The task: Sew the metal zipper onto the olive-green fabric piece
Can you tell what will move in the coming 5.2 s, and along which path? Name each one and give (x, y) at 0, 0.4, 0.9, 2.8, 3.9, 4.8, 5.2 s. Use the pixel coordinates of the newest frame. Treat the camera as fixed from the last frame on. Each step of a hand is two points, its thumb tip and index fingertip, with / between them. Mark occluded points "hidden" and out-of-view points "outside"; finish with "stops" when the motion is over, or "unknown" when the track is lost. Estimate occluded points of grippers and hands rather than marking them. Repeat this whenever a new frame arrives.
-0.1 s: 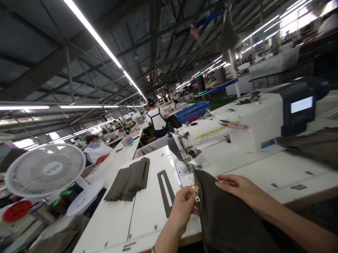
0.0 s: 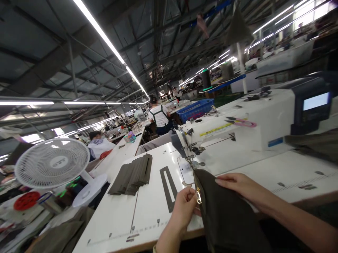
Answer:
olive-green fabric piece with metal zipper: (228, 218) (222, 214) (222, 210) (229, 192) (223, 192) stops
olive-green slotted strip: (169, 188) (169, 188) (169, 188) (169, 188) (169, 188) (186, 212) (191, 212)
left hand: (204, 190)/(198, 198) (204, 203)/(200, 207) (197, 200)/(200, 205) (214, 209)/(197, 172) (213, 213)/(196, 172) (182, 237)/(184, 206) (174, 194)/(182, 188)
right hand: (213, 180)/(214, 183) (216, 177)/(208, 176) (223, 184)/(213, 178) (221, 165)/(220, 154) (233, 231)/(213, 211) (204, 182)/(196, 177) (204, 184)/(196, 176)

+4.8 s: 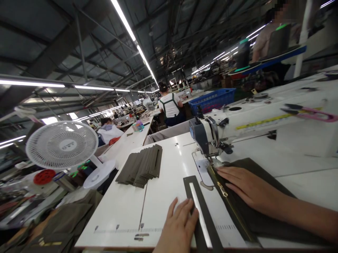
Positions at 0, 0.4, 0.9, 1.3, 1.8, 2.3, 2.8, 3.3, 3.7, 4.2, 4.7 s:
olive-green fabric piece with metal zipper: (254, 202) (255, 202) (269, 212) (262, 203) (264, 192) (265, 198) (263, 203) (263, 203) (258, 190) (256, 184) (258, 187)
olive-green slotted strip: (200, 213) (206, 216) (237, 218) (234, 218) (219, 212) (216, 214) (218, 213) (231, 211) (231, 199) (234, 198) (235, 200)
left hand: (196, 243)/(200, 210) (189, 195)/(199, 189) (218, 188)/(223, 184) (219, 187)/(223, 185) (218, 183)/(220, 180) (219, 185)/(222, 180) (214, 184)/(222, 183) (218, 189)/(222, 190) (217, 176)/(221, 177) (217, 174)/(220, 174) (217, 175)/(220, 173)
right hand: (228, 185)/(215, 177) (227, 188)/(215, 176) (237, 193)/(219, 179) (231, 189)/(216, 172) (227, 183)/(215, 173) (223, 185)/(216, 173) (231, 184)/(219, 178) (233, 191)/(216, 181) (232, 177)/(216, 171) (233, 175)/(217, 166) (233, 174)/(218, 168)

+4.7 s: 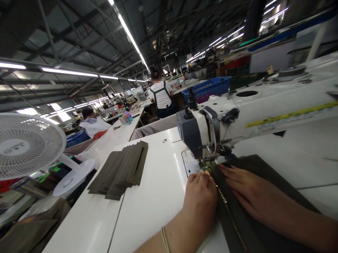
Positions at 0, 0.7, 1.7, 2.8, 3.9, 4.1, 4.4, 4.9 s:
olive-green fabric piece with metal zipper: (264, 205) (265, 208) (271, 208) (256, 185) (252, 181) (254, 184) (251, 181) (257, 184)
olive-green slotted strip: (228, 209) (227, 208) (221, 203) (218, 190) (222, 188) (226, 192) (226, 188) (220, 187)
left hand: (210, 184)/(213, 181) (210, 183)/(212, 180) (205, 183)/(210, 177) (208, 185)/(210, 180) (210, 193)/(212, 180) (212, 192)/(214, 181) (211, 189)/(215, 181) (208, 191)/(212, 178)
right hand: (231, 185)/(212, 176) (230, 186)/(210, 176) outside/(222, 231) (241, 224)/(211, 218) (220, 167)/(214, 171) (219, 165)/(218, 171) (214, 159)/(218, 162) (241, 225)/(219, 213)

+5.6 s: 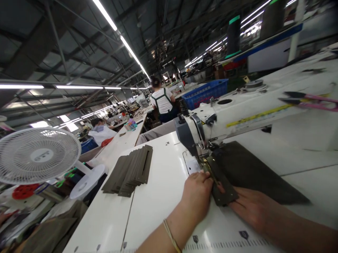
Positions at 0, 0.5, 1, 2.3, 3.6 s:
olive-green fabric piece with metal zipper: (248, 172) (244, 167) (238, 161) (232, 155) (230, 154)
olive-green slotted strip: (217, 179) (212, 172) (208, 165) (207, 161) (207, 161)
left hand: (213, 184)/(214, 181) (209, 179)/(211, 176) (202, 175)/(207, 172) (200, 172)/(206, 170) (203, 173)/(205, 175)
right hand: (230, 203)/(216, 201) (225, 190)/(217, 198) (220, 178)/(214, 186) (224, 169)/(213, 171) (220, 167)/(203, 168)

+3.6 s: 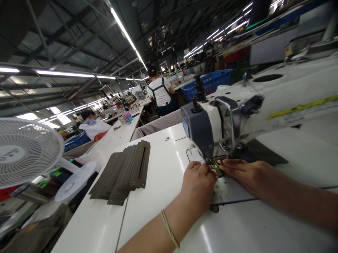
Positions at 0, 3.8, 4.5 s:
olive-green fabric piece with metal zipper: (249, 155) (289, 203) (285, 204)
olive-green slotted strip: (218, 162) (265, 157) (269, 158)
left hand: (212, 177)/(214, 179) (208, 169)/(213, 171) (214, 178)/(217, 179)
right hand: (236, 170)/(213, 171) (245, 191)/(237, 186) (236, 179)/(229, 178)

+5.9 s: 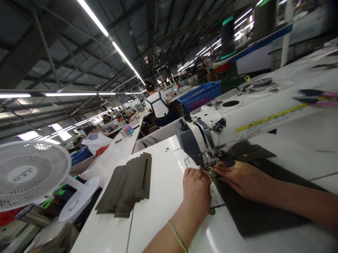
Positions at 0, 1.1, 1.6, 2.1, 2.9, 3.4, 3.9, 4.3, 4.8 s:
olive-green fabric piece with metal zipper: (264, 193) (258, 243) (247, 227) (260, 230) (261, 202) (255, 170) (274, 216) (279, 213) (278, 221)
olive-green slotted strip: (243, 159) (251, 199) (242, 175) (240, 177) (257, 164) (255, 169) (242, 224) (240, 220) (243, 225)
left hand: (207, 178)/(209, 182) (216, 195)/(226, 191) (225, 183)/(229, 179) (220, 180)/(226, 178) (213, 171)/(217, 172) (208, 173)/(211, 174) (227, 220)/(231, 217) (221, 209)/(225, 204) (222, 208)/(224, 195)
right hand: (221, 173)/(213, 175) (246, 189)/(261, 201) (263, 241)/(235, 227) (261, 248)/(254, 212) (270, 165)/(269, 168) (224, 193)/(219, 196) unknown

